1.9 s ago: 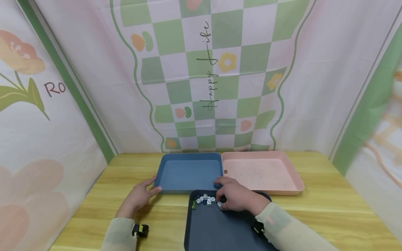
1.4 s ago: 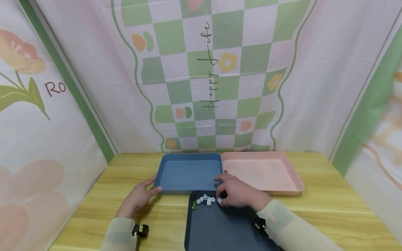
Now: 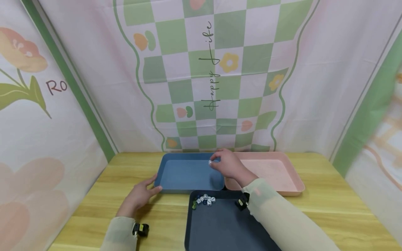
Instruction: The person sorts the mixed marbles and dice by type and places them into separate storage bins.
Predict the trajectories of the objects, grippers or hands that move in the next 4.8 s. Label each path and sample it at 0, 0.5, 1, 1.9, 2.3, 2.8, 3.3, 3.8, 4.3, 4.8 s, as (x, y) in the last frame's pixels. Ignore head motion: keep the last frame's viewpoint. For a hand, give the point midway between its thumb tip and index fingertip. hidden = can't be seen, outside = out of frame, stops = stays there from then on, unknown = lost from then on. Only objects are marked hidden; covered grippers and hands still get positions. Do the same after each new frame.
white die: (210, 162) (207, 172) stops
right hand: (217, 163) (217, 154) (219, 154) (216, 170) (216, 177) (219, 185) (219, 190) (220, 193) (222, 197) (223, 201)

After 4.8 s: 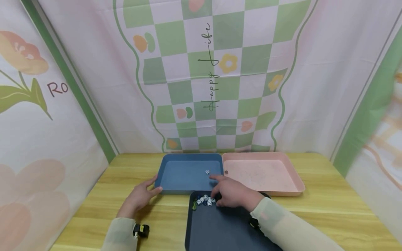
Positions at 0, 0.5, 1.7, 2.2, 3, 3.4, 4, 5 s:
white die: (214, 201) (216, 202) (216, 206) (217, 205) (214, 183) (214, 162) (210, 157) (217, 178)
right hand: (223, 202) (224, 204) (224, 207) (224, 206) (221, 184) (221, 164) (217, 157) (219, 158)

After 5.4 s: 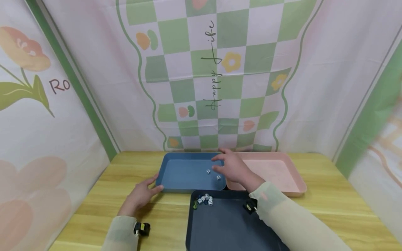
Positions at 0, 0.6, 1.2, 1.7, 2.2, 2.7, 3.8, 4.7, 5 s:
white die: (210, 199) (210, 199) (210, 199) (212, 200) (215, 202) (216, 203) (213, 195) (210, 172) (211, 168)
right hand: (219, 165) (216, 183) (217, 199) (221, 201) (223, 203) (224, 205) (221, 196) (219, 175) (219, 170)

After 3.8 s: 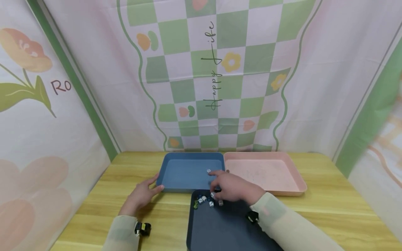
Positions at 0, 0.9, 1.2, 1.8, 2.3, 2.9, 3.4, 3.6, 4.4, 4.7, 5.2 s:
white die: (213, 195) (211, 172) (212, 168) (212, 163) (212, 161) (221, 185) stops
right hand: (221, 196) (219, 174) (219, 169) (219, 165) (220, 162) (219, 151) (220, 154) (219, 156) (207, 185) (205, 200) (203, 211)

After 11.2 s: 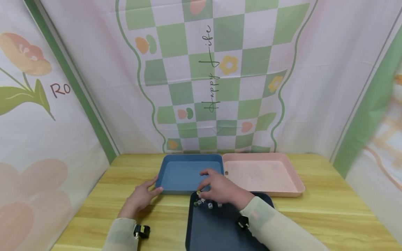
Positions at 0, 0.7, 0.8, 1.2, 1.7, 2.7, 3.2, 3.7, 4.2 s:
yellow-green glass marble: (199, 192) (223, 161) (224, 160) (230, 158) (229, 164) (227, 177) stops
right hand: (207, 194) (231, 161) (234, 159) (239, 158) (239, 160) (238, 160) (234, 160) (231, 160) (228, 162)

